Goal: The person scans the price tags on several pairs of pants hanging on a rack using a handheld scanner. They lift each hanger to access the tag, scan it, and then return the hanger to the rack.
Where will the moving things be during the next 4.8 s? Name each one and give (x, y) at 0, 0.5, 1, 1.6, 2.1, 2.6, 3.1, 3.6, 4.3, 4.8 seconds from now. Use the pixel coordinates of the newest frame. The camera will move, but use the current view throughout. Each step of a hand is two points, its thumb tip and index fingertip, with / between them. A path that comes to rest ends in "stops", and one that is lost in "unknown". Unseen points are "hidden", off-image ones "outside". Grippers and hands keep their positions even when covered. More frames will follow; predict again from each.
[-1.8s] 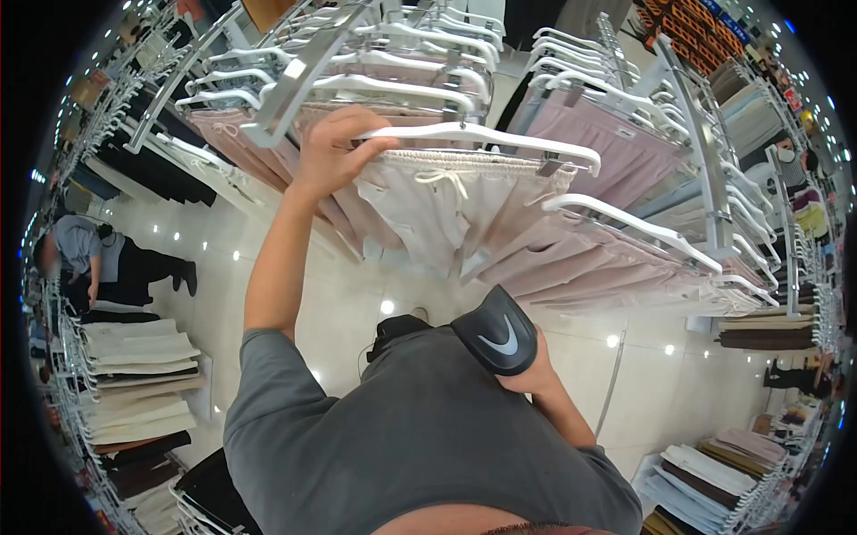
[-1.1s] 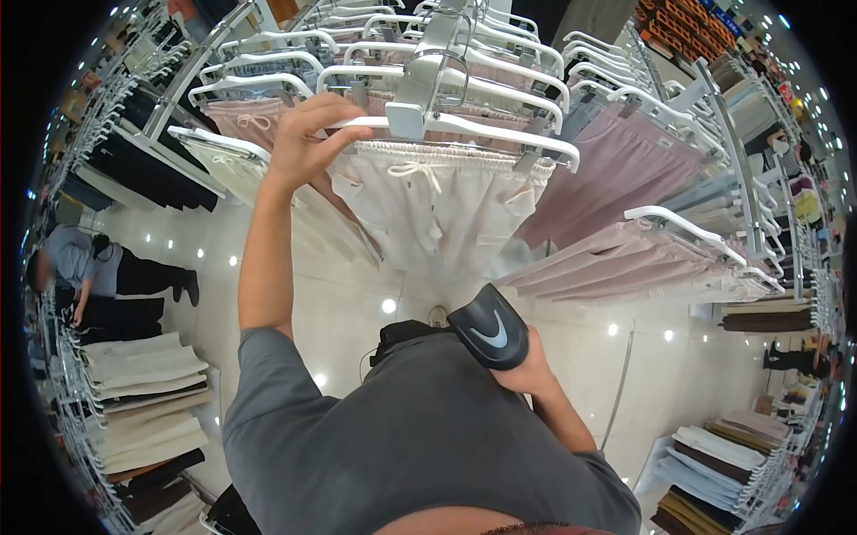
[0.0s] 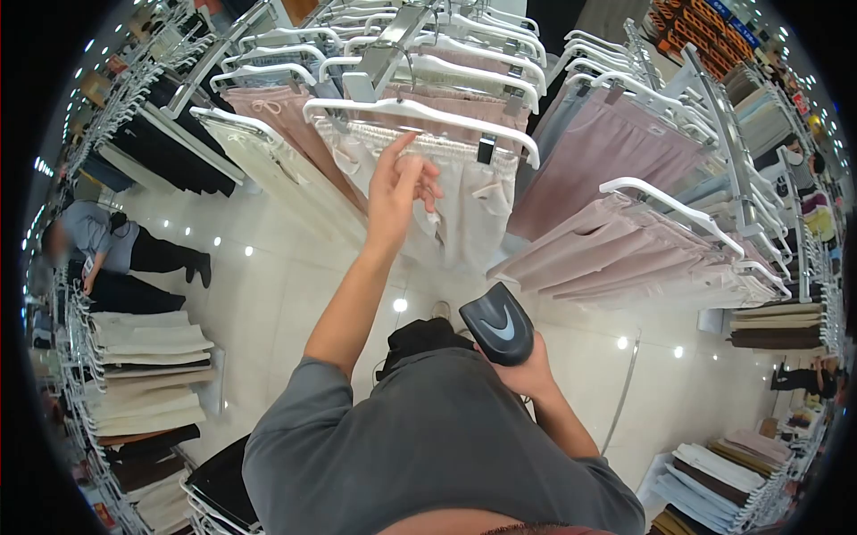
black handheld barcode scanner: (498, 325) (508, 327) (487, 393) (416, 337) (437, 275) (401, 279) (360, 244) (370, 246) (393, 276) (410, 277)
pinkish-white drawstring pants on hanger: (439, 185) (441, 185) (443, 238) (390, 231) (397, 194) (376, 178) (376, 178) (376, 178) (381, 187) (365, 211)
left hand: (415, 159)/(414, 136) (417, 117)/(433, 112) (441, 214)/(451, 212) (352, 155)/(341, 166) (387, 124)/(386, 119) (362, 185)/(365, 173) (378, 200)/(385, 195) (377, 198)/(379, 197) (372, 132)/(376, 115) (326, 169)/(326, 155)
right hand: (476, 352)/(483, 329) (491, 354)/(496, 341) (500, 428)/(466, 372) (415, 378)/(413, 350) (408, 305)/(411, 301) (391, 316)/(404, 292) (351, 287)/(358, 264) (359, 290)/(364, 273) (374, 312)/(381, 295) (401, 321)/(400, 306)

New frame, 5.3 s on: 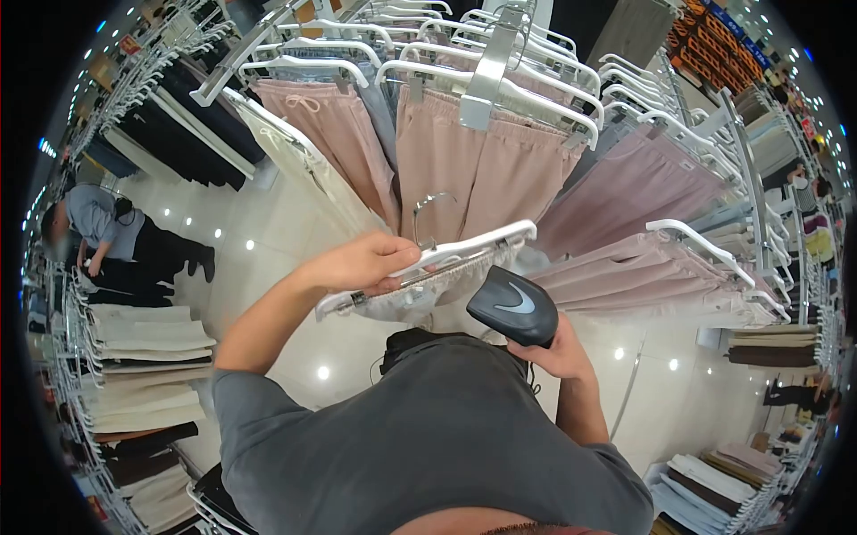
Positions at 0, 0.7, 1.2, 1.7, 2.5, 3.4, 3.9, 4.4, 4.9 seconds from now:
black handheld barcode scanner: (514, 308) (570, 302) (583, 313) (587, 331) (536, 346) (518, 291) (516, 266) (403, 225) (340, 235)
pinkish-white drawstring pants on hanger: (435, 281) (461, 273) (496, 214) (487, 207) (450, 191) stops
cream drawstring pants on hanger: (308, 177) (308, 177) (308, 177) (308, 177) (308, 177) (308, 177) (308, 177) (303, 164) (272, 160)
left hand: (419, 260)/(422, 281) (460, 218)/(464, 213) (529, 143)/(527, 143) (511, 135)/(514, 142) (478, 238)/(483, 242) (413, 287)/(420, 288) (287, 184)/(288, 175) (258, 117)/(270, 111) (264, 104)/(278, 104)
right hand: (511, 349)/(509, 331) (554, 345)/(557, 310) (565, 352)/(569, 315) (559, 362)/(573, 321) (492, 374)/(499, 350) (470, 311)/(484, 290) (475, 288)/(489, 261) (368, 247)/(383, 222) (309, 256)/(326, 235)

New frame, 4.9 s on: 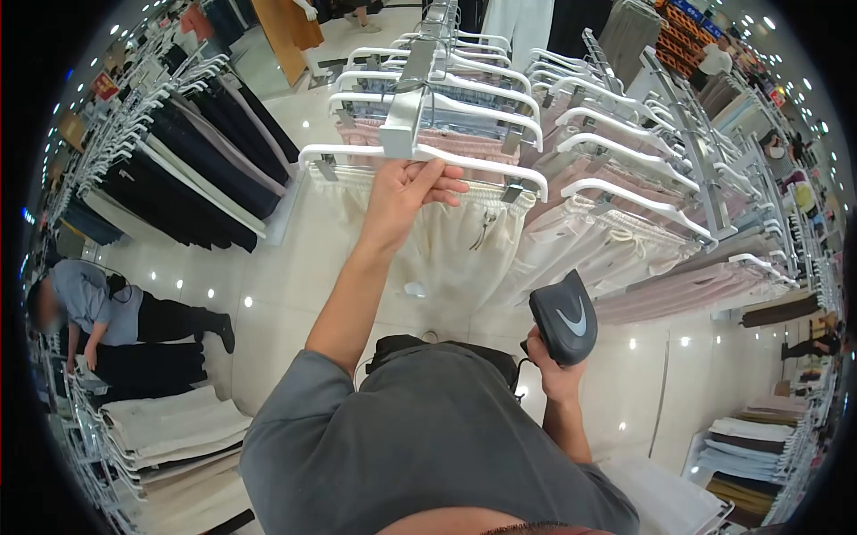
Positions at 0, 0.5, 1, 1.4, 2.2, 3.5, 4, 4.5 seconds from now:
black handheld barcode scanner: (564, 318) (537, 294) (537, 190) (512, 162) (502, 140) (500, 138) (509, 153) (537, 280)
cream drawstring pants on hanger: (428, 234) (422, 236) (405, 233) (400, 229) (397, 232) (401, 232) (404, 228) (411, 223)
left hand: (438, 161)/(449, 163) (402, 177)/(411, 181) (389, 145)/(390, 134) (394, 133)/(395, 133) (393, 93)/(408, 140) (389, 98)/(406, 132) (389, 130)/(396, 132) (353, 238)/(349, 218)
right hand: (525, 345)/(542, 320) (507, 320)/(515, 306) (501, 209)/(508, 194) (481, 188)/(483, 168) (469, 163)/(472, 155) (463, 162)/(470, 152) (468, 176)/(478, 155) (500, 285)/(504, 274)

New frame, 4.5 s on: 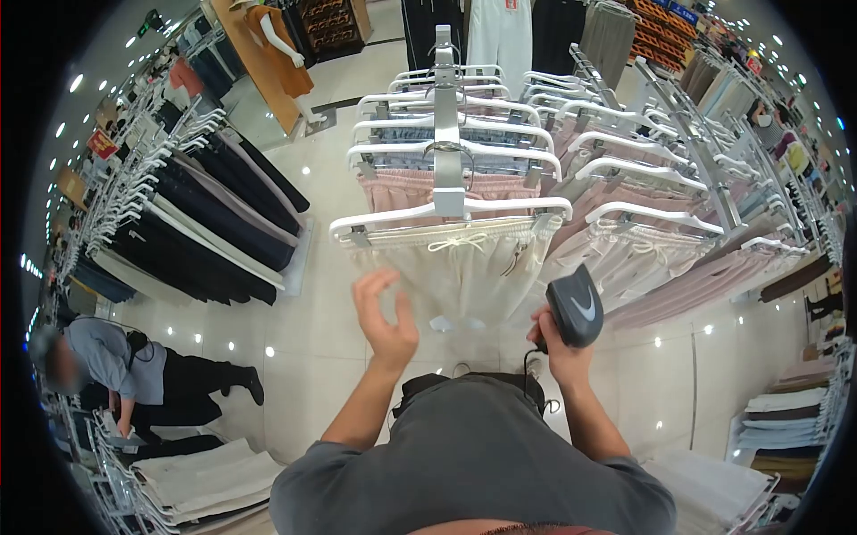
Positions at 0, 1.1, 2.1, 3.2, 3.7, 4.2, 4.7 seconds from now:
black handheld barcode scanner: (576, 306) (603, 342) (765, 280) (727, 294) (678, 346) (658, 348) (579, 373)
pinkish-white drawstring pants on hanger: (623, 261) (623, 261) (623, 261) (623, 261) (631, 230) (599, 237) (510, 272)
cream drawstring pants on hanger: (453, 270) (471, 280) (622, 312) (622, 287) stops
left hand: (397, 291)/(391, 272) (450, 221)/(467, 218) (679, 278)/(679, 276) (658, 199)/(652, 181) (665, 217)/(652, 207) (629, 226)/(614, 219) (480, 222)/(472, 218)
right hand: (542, 317)/(545, 305) (578, 350)/(582, 344) (748, 277)/(749, 269) (711, 315)/(709, 299) (686, 362)/(677, 345) (665, 367)/(656, 346) (591, 391)/(581, 374)

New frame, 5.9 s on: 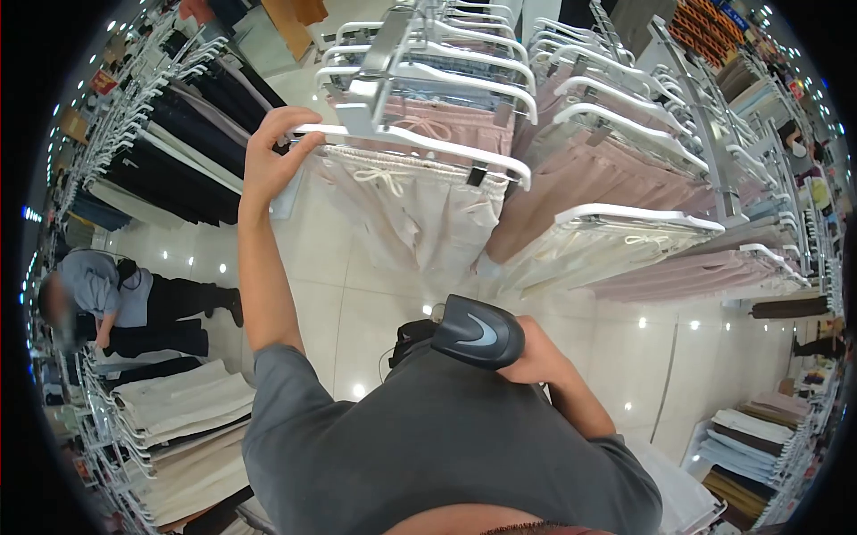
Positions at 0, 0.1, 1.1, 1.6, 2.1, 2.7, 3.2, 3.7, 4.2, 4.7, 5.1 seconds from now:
black handheld barcode scanner: (478, 333) (499, 337) (684, 324) (690, 374) (687, 373) (703, 398) (677, 395) (656, 349) (636, 299) (640, 307) (636, 307)
cream drawstring pants on hanger: (596, 255) (596, 255) (601, 248) (624, 265) (628, 270) (610, 279) (583, 289) (604, 255) (618, 244) (605, 236) (605, 236)
left hand: (321, 139)/(316, 123) (321, 133)/(307, 110) (688, 246)/(684, 222) (712, 272)/(707, 235) (708, 259)/(707, 239) (675, 289)/(668, 261) (654, 248)/(641, 249) (673, 208)/(660, 207) (639, 207)/(640, 194) (639, 242)/(617, 212) (627, 230)/(619, 219)
right hand: (486, 357)/(479, 339) (509, 363)/(501, 343) (666, 348)/(671, 325) (694, 399)/(690, 355) (699, 396)/(692, 382) (710, 401)/(707, 377) (660, 431)/(674, 383) (639, 382)/(647, 352) (625, 317)/(625, 314) (623, 319)/(624, 324) (621, 319)/(623, 315)

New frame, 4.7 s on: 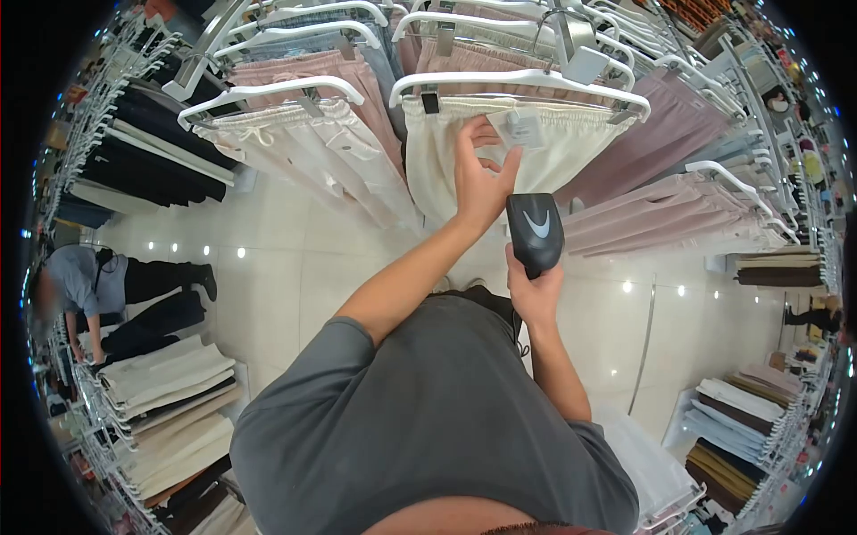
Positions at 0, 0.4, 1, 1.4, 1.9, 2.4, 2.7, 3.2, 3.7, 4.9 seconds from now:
black handheld barcode scanner: (536, 233) (525, 231) (537, 226) (539, 231) (526, 243) (509, 243) (533, 248) (654, 242) (674, 257) (603, 265)
cream drawstring pants on hanger: (502, 158) (502, 158) (502, 158) (502, 158) (495, 158) (474, 169) (491, 201) (491, 234) (527, 179) (503, 153)
left hand: (522, 153)/(485, 121) (500, 139)/(495, 130) (480, 137)/(488, 133) (474, 138)/(483, 134) (506, 77)/(516, 58) (516, 116)/(494, 106) (474, 198)/(456, 206) (511, 159)/(526, 159) (592, 121)/(594, 121) (543, 100)/(551, 98)
right hand: (512, 246)/(514, 253) (503, 245)/(509, 241) (517, 248)/(521, 237) (516, 249)/(521, 240) (508, 262)/(512, 256) (497, 268)/(503, 257) (520, 273)/(527, 261) (626, 255)/(627, 245) (648, 265)/(650, 253) (576, 284)/(578, 280)

